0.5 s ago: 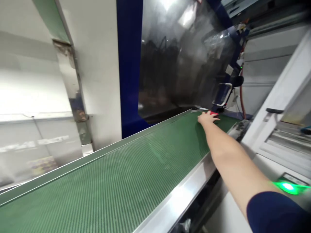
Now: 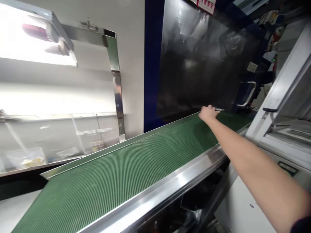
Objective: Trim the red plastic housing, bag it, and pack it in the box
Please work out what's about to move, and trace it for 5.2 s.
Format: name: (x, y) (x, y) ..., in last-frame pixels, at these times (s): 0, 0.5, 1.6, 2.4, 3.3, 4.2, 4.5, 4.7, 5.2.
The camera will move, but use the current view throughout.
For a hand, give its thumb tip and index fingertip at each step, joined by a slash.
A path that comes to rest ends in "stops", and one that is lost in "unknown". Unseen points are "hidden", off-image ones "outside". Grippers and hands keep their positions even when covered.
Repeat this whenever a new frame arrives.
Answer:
red and black plastic housing: (213, 109) outside hidden hidden hidden hidden hidden hidden hidden
right hand: (200, 113)/(202, 111) outside unknown

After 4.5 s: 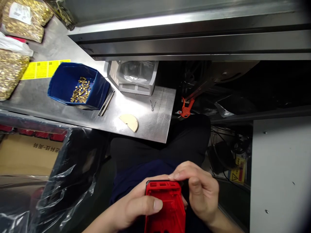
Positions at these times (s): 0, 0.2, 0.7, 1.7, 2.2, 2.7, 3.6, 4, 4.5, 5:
red and black plastic housing: (165, 208) (165, 207) (165, 208) (150, 207) (152, 200) (158, 190) (158, 191) (159, 194) (156, 196) (157, 191)
small metal nail clipper: (153, 106) (153, 106) (153, 106) (150, 107) (158, 127) (165, 155) (155, 172) (153, 173) (150, 174) (171, 128)
left hand: (165, 210)/(181, 200) (164, 204)/(181, 185) (165, 205)/(181, 187) (124, 199)/(160, 167) (140, 208)/(159, 161) (152, 198)/(162, 157) (159, 199)/(164, 157) (156, 192)/(165, 159) (155, 197)/(168, 162) (151, 188)/(166, 159)
right hand: (193, 177)/(176, 180) (200, 170)/(185, 169) (206, 187)/(186, 176) (155, 107)/(149, 105) (160, 130)/(160, 128) (169, 159)/(166, 155) (164, 177)/(158, 173) (165, 179)/(155, 172) (166, 178)/(153, 171) (171, 132)/(171, 128)

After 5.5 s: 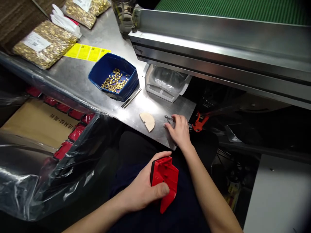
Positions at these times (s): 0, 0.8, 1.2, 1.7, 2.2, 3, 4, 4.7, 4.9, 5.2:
red and black plastic housing: (164, 183) (162, 177) (162, 172) (161, 169) (162, 172) (163, 166) (161, 172) (158, 164) (160, 161) (161, 165)
left hand: (170, 185)/(170, 155) (158, 151)/(167, 149) (158, 152)/(166, 149) (163, 181)/(161, 149) (162, 166)/(165, 148) (158, 155)/(167, 151) (160, 158)/(169, 154) (157, 147)/(164, 149) (154, 144)/(162, 146) (161, 153)/(167, 147)
right hand: (168, 122)/(172, 118) (159, 189)/(162, 192) (161, 188)/(160, 189) (161, 187)/(159, 191) (161, 188)/(160, 194) (166, 176)/(164, 182) (161, 176)/(160, 184) (159, 180)/(157, 174) (161, 172)/(162, 178) (163, 163)/(158, 166)

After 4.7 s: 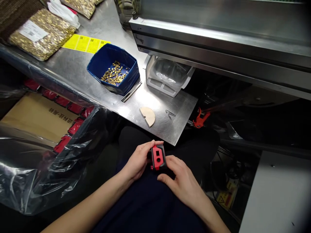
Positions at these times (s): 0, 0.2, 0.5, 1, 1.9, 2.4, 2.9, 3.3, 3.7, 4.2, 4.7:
red and black plastic housing: (158, 158) (160, 155) (161, 159) (156, 160) (156, 167) (158, 164) (155, 159) (156, 155) (158, 150) (161, 156) (131, 182)
left hand: (157, 141)/(164, 143) (155, 137)/(162, 140) (161, 146)/(167, 140) (155, 139)/(164, 141) (161, 171)/(163, 147) (161, 176)/(165, 147) (157, 147)/(160, 143) (152, 143)/(155, 137) (158, 170)/(156, 136) (140, 138)/(156, 129) (122, 154)/(145, 152)
right hand: (158, 173)/(157, 168) (160, 166)/(161, 171) (163, 156)/(158, 160) (160, 160)/(159, 172) (169, 171)/(159, 154) (177, 156)/(175, 146) (160, 160)/(161, 173) (160, 153)/(158, 165) (166, 147)/(163, 158) (167, 152)/(157, 158) (145, 117)/(150, 113)

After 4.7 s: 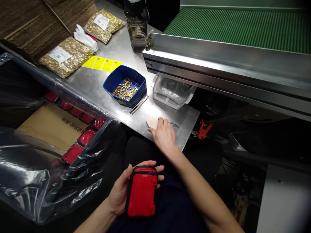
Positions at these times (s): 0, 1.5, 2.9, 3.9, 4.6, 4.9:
red and black plastic housing: (142, 192) (149, 196) (149, 194) (149, 191) (151, 191) (150, 187)
beige half-round sponge: (152, 123) (157, 202) (157, 183) (155, 191) (157, 194) (154, 188)
left hand: (134, 164)/(154, 163) (154, 165)/(163, 172) (154, 163)/(162, 174) (153, 164)/(161, 172) (153, 163)/(160, 170) (154, 160)/(160, 169)
right hand: (152, 129)/(157, 124) (166, 202)/(169, 205) (156, 195)/(162, 197) (158, 199)/(167, 203) (158, 193)/(166, 196) (157, 187)/(164, 188)

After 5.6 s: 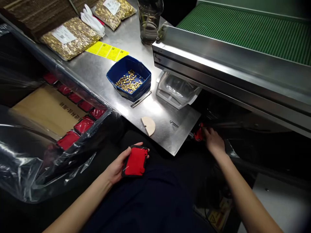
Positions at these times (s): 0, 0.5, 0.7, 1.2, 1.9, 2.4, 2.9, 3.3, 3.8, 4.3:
red and black plastic housing: (136, 161) (141, 166) (142, 167) (146, 181) (153, 177) (137, 163) (144, 156) (143, 158) (140, 158) (150, 154)
orange air blow gun: (200, 133) (193, 165) (170, 178) (193, 179) (193, 180) (213, 199) (240, 225) (201, 141) (200, 130) (202, 130)
left hand: (133, 147)/(142, 144) (140, 156)/(145, 147) (144, 159)/(147, 148) (139, 198)/(157, 157) (140, 179)/(168, 160) (138, 163)/(143, 144) (146, 156)/(148, 141) (147, 154)/(149, 140) (143, 153)/(142, 139) (153, 148)/(154, 142)
right hand: (208, 136)/(203, 128) (197, 164)/(193, 159) (181, 178)/(182, 178) (207, 180)/(208, 182) (209, 185)/(210, 187) unknown

